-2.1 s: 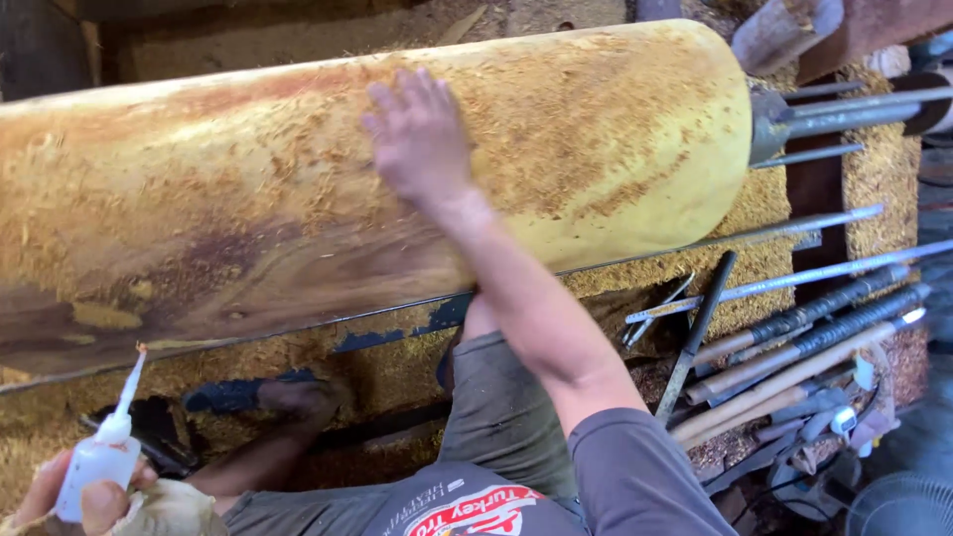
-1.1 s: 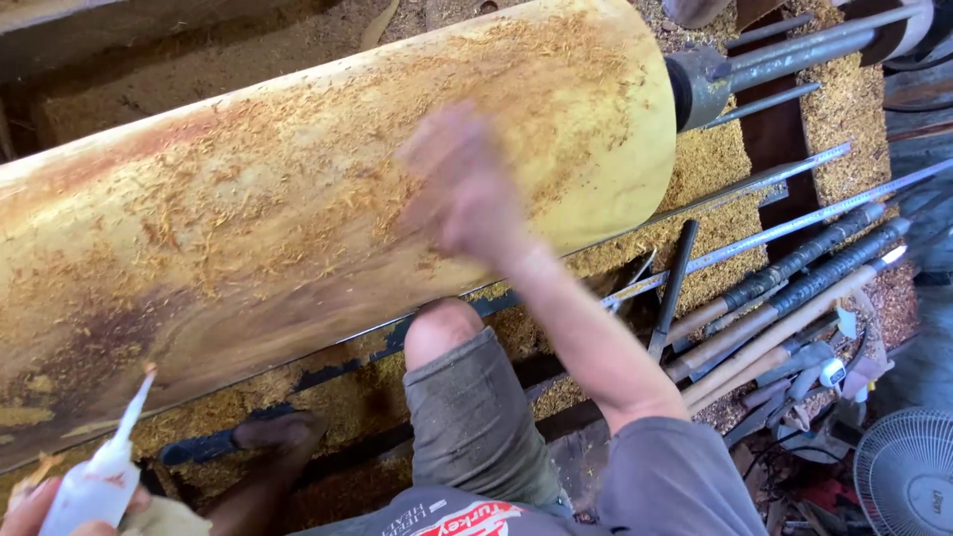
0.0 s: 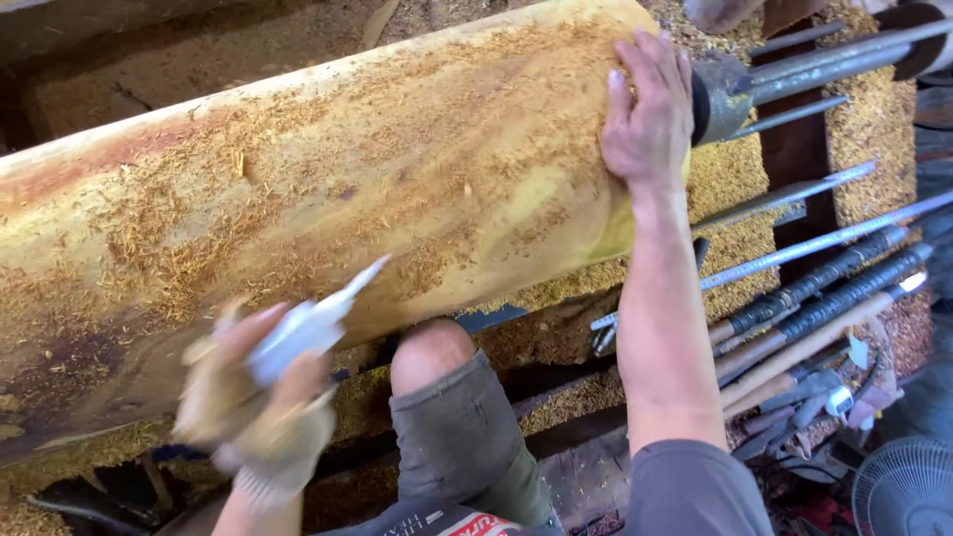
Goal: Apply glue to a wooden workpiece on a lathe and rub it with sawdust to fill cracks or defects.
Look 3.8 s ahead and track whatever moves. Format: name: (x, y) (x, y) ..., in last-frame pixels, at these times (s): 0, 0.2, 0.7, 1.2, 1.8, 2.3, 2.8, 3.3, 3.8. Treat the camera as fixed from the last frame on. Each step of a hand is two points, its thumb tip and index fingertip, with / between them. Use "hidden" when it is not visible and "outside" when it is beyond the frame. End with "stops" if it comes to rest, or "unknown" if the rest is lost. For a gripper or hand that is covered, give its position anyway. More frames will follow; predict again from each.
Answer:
small white glue bottle: (301, 337) (366, 279) (383, 270) (342, 266) (241, 293) (261, 281) outside outside outside
large cylindrical wooden workpiece: (313, 216) (323, 227) (319, 241) (321, 230) (313, 229) (320, 234) (363, 211) (248, 217) (316, 181)
left hand: (311, 346)/(269, 315) (381, 289)/(342, 258) (403, 280)/(362, 252) (362, 268)/(318, 248) (264, 290)/(226, 280) (287, 281)/(238, 264) outside outside outside
right hand: (616, 74)/(618, 44) (614, 85)/(614, 56) (606, 93)/(607, 64) (607, 93)/(605, 64) (614, 93)/(609, 65) (621, 96)/(614, 71) (527, 139)/(552, 103) (22, 325)/outside (536, 27)/(562, 6)

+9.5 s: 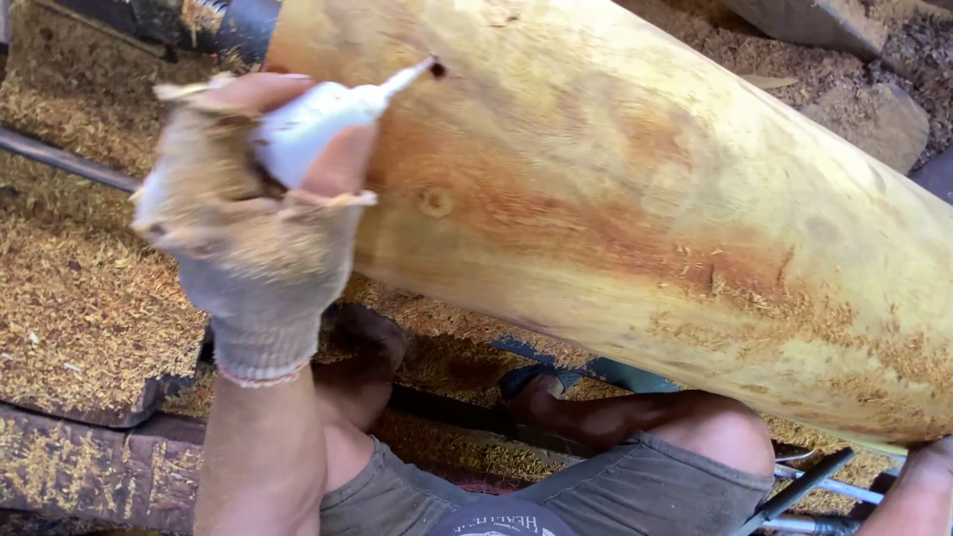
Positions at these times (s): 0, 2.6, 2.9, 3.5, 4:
small white glue bottle: (320, 128) outside outside outside (577, 184)
large cylindrical wooden workpiece: (625, 216) hidden (773, 297) (746, 288) (622, 249)
left hand: (361, 136)/(300, 102) outside outside outside (613, 207)/(595, 157)

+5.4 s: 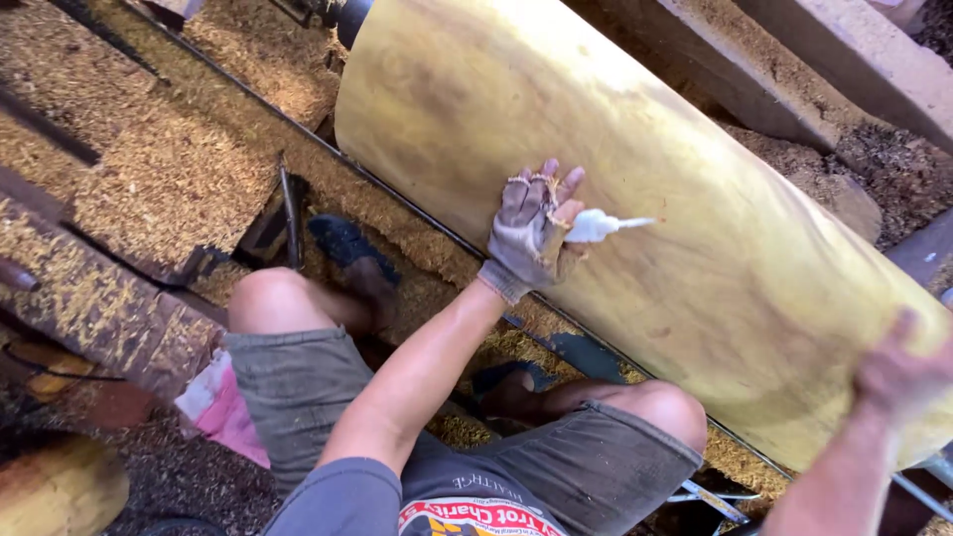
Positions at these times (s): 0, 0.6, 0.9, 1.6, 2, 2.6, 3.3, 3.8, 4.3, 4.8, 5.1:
small white glue bottle: (591, 226) (576, 246) (561, 255) (498, 200) (331, 138) (315, 102) (317, 103) (320, 103) (300, 116) (403, 165) (658, 268)
large cylindrical wooden workpiece: (633, 216) (637, 185) (661, 176) (645, 204) (653, 199) (639, 219) (641, 227) (649, 224) (634, 226) (623, 213) (677, 269)
left hand: (585, 233)/(576, 203) (583, 251)/(569, 219) (574, 265)/(558, 240) (503, 206)/(481, 176) (349, 155)/(319, 116) (339, 109)/(338, 105) unknown

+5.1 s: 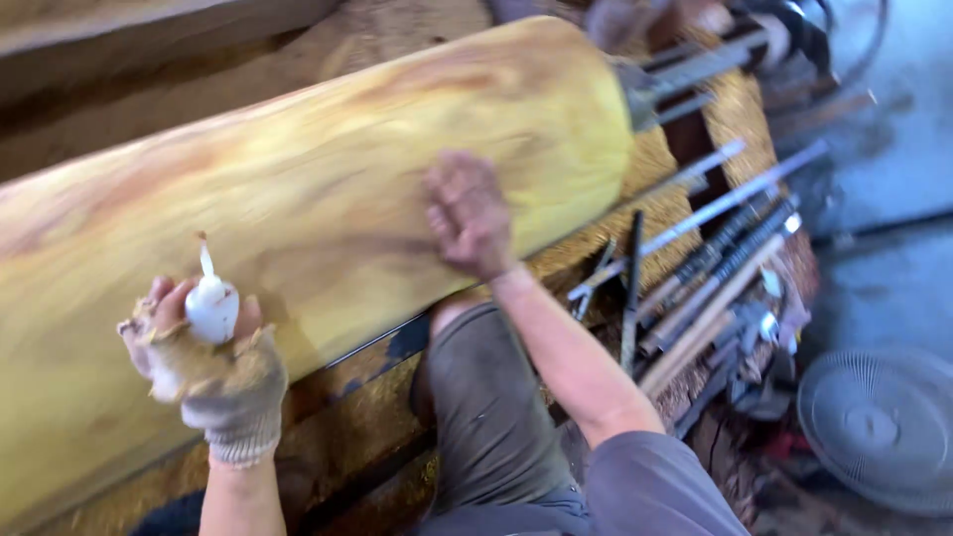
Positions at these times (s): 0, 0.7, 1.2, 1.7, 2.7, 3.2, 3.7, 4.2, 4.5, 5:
small white glue bottle: (211, 305) (313, 237) (301, 250) (303, 244) (431, 142) (418, 140) (220, 184) (214, 171) stops
large cylindrical wooden workpiece: (305, 238) (407, 189) stops
handful of orange sawdust: hidden hidden hidden hidden (635, 98) (634, 92) (572, 115) (537, 107) (483, 121) (445, 153)
left hand: (240, 291)/(178, 278) (350, 226)/(294, 219) (339, 241)/(271, 233) (339, 234)/(267, 224) (452, 154)/(429, 119) (440, 147)/(410, 118) (235, 170)/(190, 159) (242, 183)/(195, 152) (234, 178)/(187, 152) (231, 178)/(188, 154)
right hand: (442, 207)/(440, 172) (594, 266)/(630, 249) (524, 268)/(566, 239) (510, 277)/(516, 267) (638, 75)/(641, 73) (639, 69)/(640, 68) (444, 108)/(441, 74) (443, 107)/(432, 76) (506, 95)/(515, 57) (447, 173)/(479, 103)

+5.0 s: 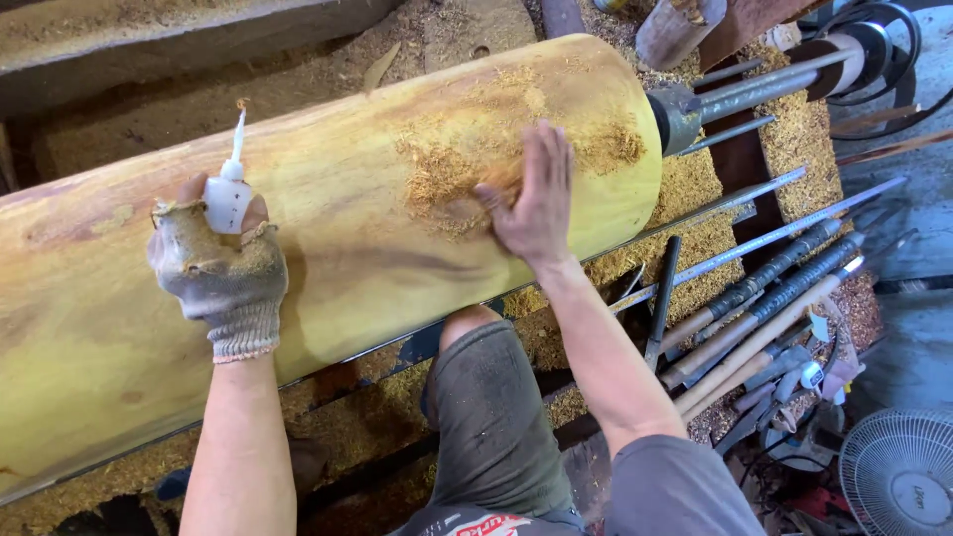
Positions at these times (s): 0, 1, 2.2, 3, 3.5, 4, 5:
small white glue bottle: (226, 199) (128, 466) outside outside outside outside (458, 179)
large cylindrical wooden workpiece: (320, 253) (373, 210) (316, 238) (302, 234) (302, 234) (337, 202) (376, 202)
handful of orange sawdust: (462, 179) (334, 194) stops
left hand: (249, 203)/(209, 183) (140, 445)/(136, 447) outside outside outside outside (475, 171)/(447, 153)
right hand: (461, 201)/(499, 130) (351, 157)/(333, 140) (42, 326)/(23, 259) (271, 471)/(222, 483) (436, 258)/(429, 248) (595, 71)/(554, 108) (646, 95)/(668, 77)

